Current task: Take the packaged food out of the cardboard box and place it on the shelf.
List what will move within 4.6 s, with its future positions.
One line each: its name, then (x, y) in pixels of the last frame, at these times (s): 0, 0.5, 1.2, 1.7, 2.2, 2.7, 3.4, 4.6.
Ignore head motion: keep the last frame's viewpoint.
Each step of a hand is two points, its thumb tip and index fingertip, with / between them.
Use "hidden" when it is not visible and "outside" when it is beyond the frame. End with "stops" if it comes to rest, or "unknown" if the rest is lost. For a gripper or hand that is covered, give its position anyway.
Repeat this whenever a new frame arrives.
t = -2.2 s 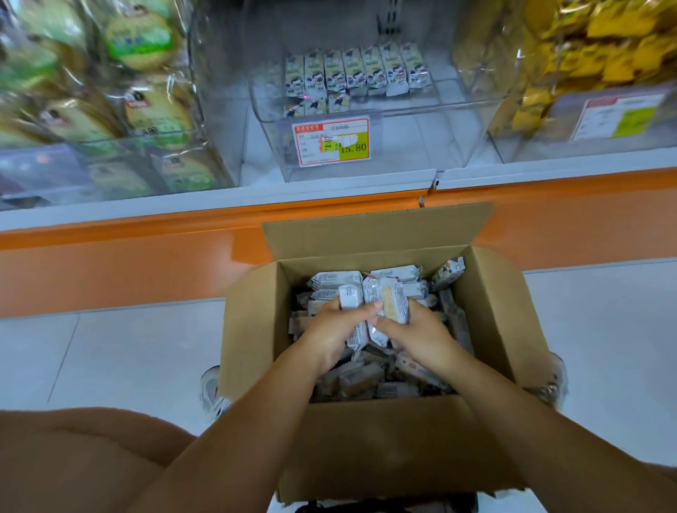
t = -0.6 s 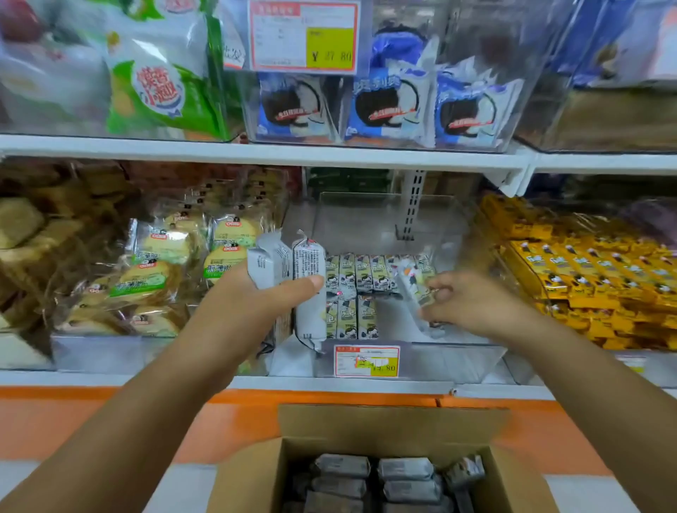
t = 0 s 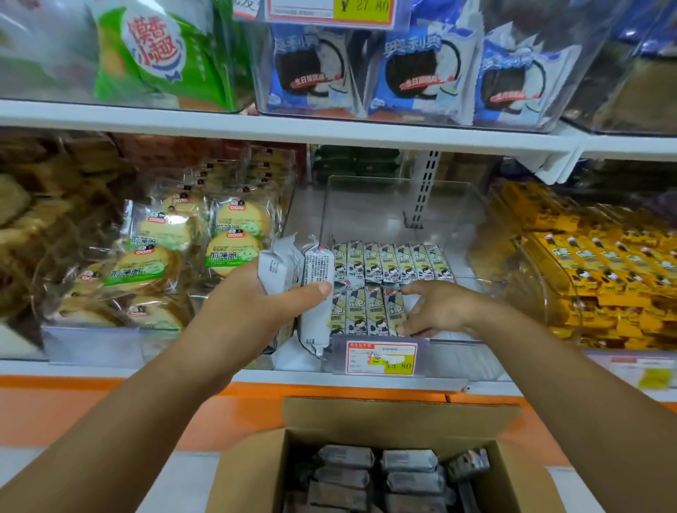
small white cow-print snack packet: (395, 311) (409, 316) stops
small white cow-print snack packet: (316, 299) (358, 303) (426, 309) (433, 296) (416, 312) hidden hidden (428, 314)
small white cow-print snack packet: (279, 286) (317, 296) (357, 303) (329, 286) (344, 293) (384, 314) (424, 304) (437, 302)
left hand: (332, 279)/(321, 303) (371, 286)/(370, 276) (409, 294)/(409, 284) (368, 295)/(357, 279) (362, 307)/(361, 275) (418, 311)/(388, 283) (423, 299)/(398, 270) (331, 309)/(315, 253)
right hand: (398, 336)/(400, 292) (411, 294)/(403, 275) (422, 348)/(432, 306) (433, 308)/(452, 310) (410, 327)/(421, 303) (405, 360)/(418, 314) (457, 316)/(452, 289) (436, 304)/(439, 279)

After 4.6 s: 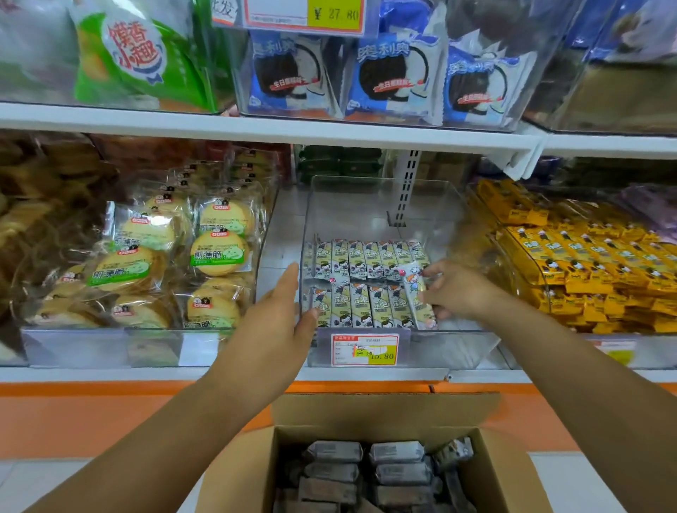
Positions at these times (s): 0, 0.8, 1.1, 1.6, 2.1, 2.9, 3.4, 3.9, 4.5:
small white cow-print snack packet: (419, 296) (419, 306) stops
small white cow-print snack packet: hidden hidden hidden hidden outside outside outside (495, 359) (436, 295)
small white cow-print snack packet: hidden hidden hidden hidden hidden outside (403, 505) (387, 341) (354, 280)
small white cow-print snack packet: hidden hidden hidden hidden outside (369, 504) (378, 463) (357, 304) (324, 256)
left hand: (316, 304)/(299, 251) (313, 309)/(305, 254) (290, 394)/(291, 346) outside outside outside/(385, 500) (424, 509)/(406, 466) (412, 343)/(390, 306) (345, 281)/(344, 259)
right hand: (418, 298)/(421, 274) (421, 309)/(421, 274) (444, 321)/(423, 298) outside outside outside (429, 510)/(432, 470) (486, 374)/(492, 304) (441, 312)/(451, 283)

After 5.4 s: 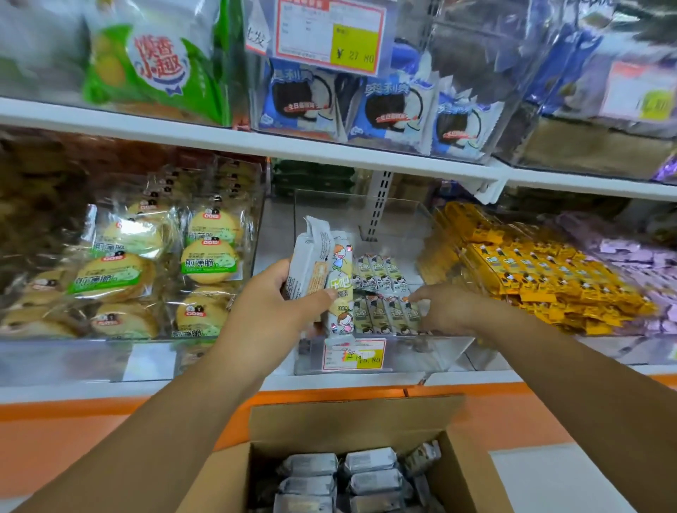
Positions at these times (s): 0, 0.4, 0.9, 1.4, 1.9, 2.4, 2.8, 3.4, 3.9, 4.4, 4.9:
small white cow-print snack packet: (426, 313) (417, 316) (405, 321) stops
small white cow-print snack packet: (340, 288) (379, 276) (354, 262) (304, 264) hidden hidden hidden (304, 257) stops
small white cow-print snack packet: (310, 267) (346, 280) (273, 238) (271, 254) (321, 265) (371, 280) (357, 284) (361, 290) (357, 254) (321, 259) (317, 260)
left hand: (331, 287)/(329, 264) (379, 289)/(377, 269) (297, 251)/(297, 234) (290, 258)/(275, 224) (349, 266)/(324, 246) (361, 264)/(353, 218) (348, 262)/(348, 237) (359, 299)/(355, 271) (327, 256)/(316, 215) (308, 289)/(306, 246) (297, 353)/(281, 301)
right hand: (417, 323)/(407, 292) (387, 321)/(391, 274) (359, 272)/(355, 247) (303, 269)/(304, 259) (358, 295)/(353, 263) (407, 303)/(397, 278) (378, 327)/(384, 279) (389, 290)/(398, 243) (357, 273)/(362, 232) (323, 262)/(327, 255) (358, 246)/(353, 224)

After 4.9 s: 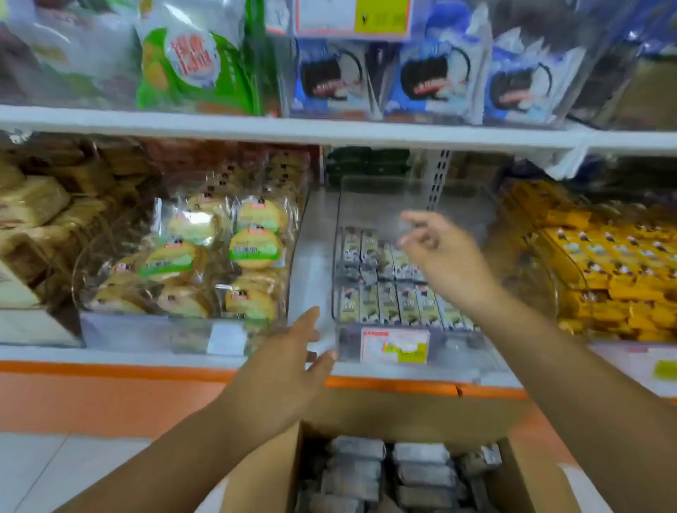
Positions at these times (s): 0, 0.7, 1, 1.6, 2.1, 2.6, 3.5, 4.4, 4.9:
small white cow-print snack packet: hidden hidden hidden outside outside (484, 429) (401, 249) (390, 246) (390, 246)
small white cow-print snack packet: hidden hidden hidden hidden (409, 509) (432, 421) (337, 252) (384, 273) (437, 296)
small white cow-print snack packet: hidden outside outside outside outside (385, 411) (310, 270) (351, 300) (365, 315)
small white cow-print snack packet: hidden hidden hidden hidden hidden (367, 442) (298, 296) (338, 336) (365, 362)
left hand: (336, 345)/(322, 293) outside outside outside/(365, 500) outside/(406, 472) (433, 395)/(410, 348) (342, 254)/(332, 229) (385, 276)/(376, 247) (402, 289)/(398, 261)
right hand: (403, 236)/(398, 212) outside outside/(405, 507) outside/(408, 512) outside/(426, 494) (500, 442)/(467, 412) (400, 250)/(412, 263) (405, 310)/(394, 263) (425, 322)/(434, 294)

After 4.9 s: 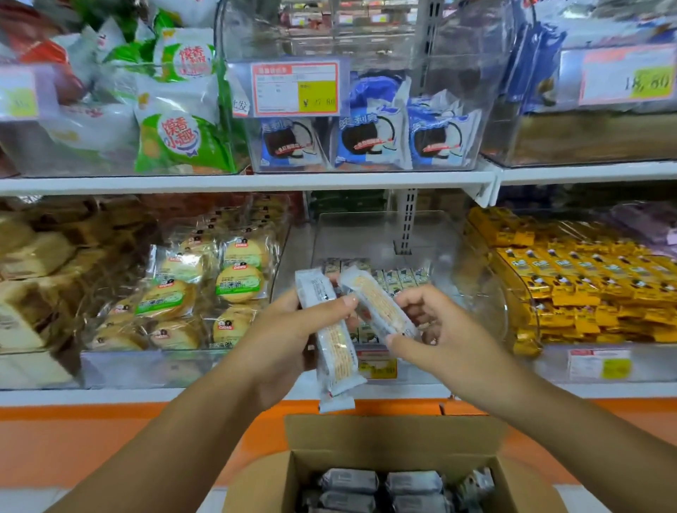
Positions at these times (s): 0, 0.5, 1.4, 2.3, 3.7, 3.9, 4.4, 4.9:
small white cow-print snack packet: (381, 307) (371, 309) (363, 292) (373, 275) stops
small white cow-print snack packet: (329, 330) (321, 322) (303, 306) (292, 299) (379, 304) (377, 304) (383, 295) (403, 274)
small white cow-print snack packet: (330, 370) (316, 367) (285, 348) hidden (302, 350) (294, 350) (310, 350) (306, 304)
left hand: (356, 304)/(357, 282) (344, 301)/(343, 290) (330, 283)/(326, 256) (321, 277)/(311, 268) (353, 300)/(355, 282) (351, 305)/(352, 290) (366, 310)/(356, 309) (302, 274)/(318, 236)
right hand: (381, 332)/(387, 307) (364, 336)/(362, 308) (386, 322)/(364, 287) (381, 277)/(376, 256) (394, 336)/(395, 295) (398, 330)/(398, 295) (404, 301)/(414, 269) (406, 287)/(410, 262)

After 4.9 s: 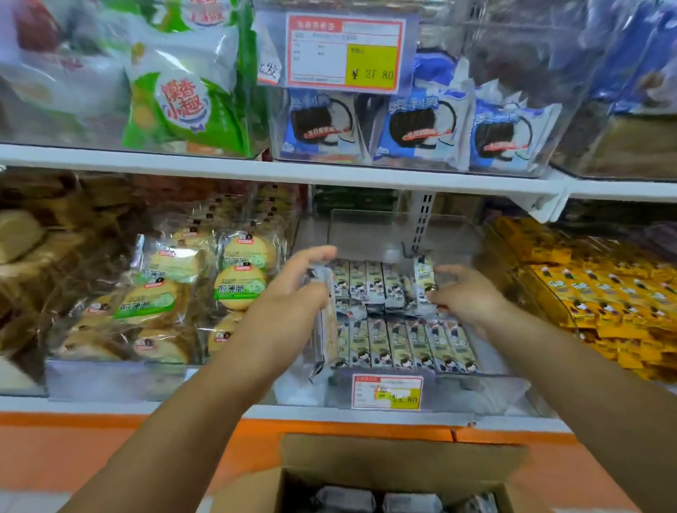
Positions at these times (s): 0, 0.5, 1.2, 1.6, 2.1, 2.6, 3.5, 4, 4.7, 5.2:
small white cow-print snack packet: (424, 286) (409, 288) (417, 290) (417, 290) (417, 290) (417, 290) (417, 290) (417, 290) hidden hidden
small white cow-print snack packet: (324, 320) (325, 308) (437, 335) (433, 348) (431, 294) (437, 277) (427, 287) (427, 287) hidden hidden
left hand: (321, 284)/(343, 241) (333, 284)/(322, 243) (407, 318)/(402, 286) (412, 329)/(411, 307) (419, 314)/(413, 313) (339, 313)/(321, 271) (342, 406)/(314, 340) outside outside outside
right hand: (426, 299)/(430, 272) (414, 289)/(417, 276) (466, 367)/(456, 337) (472, 349)/(449, 330) (422, 346)/(440, 300) (443, 295)/(441, 272) (458, 325)/(447, 302) outside outside/(424, 497) outside/(401, 505)

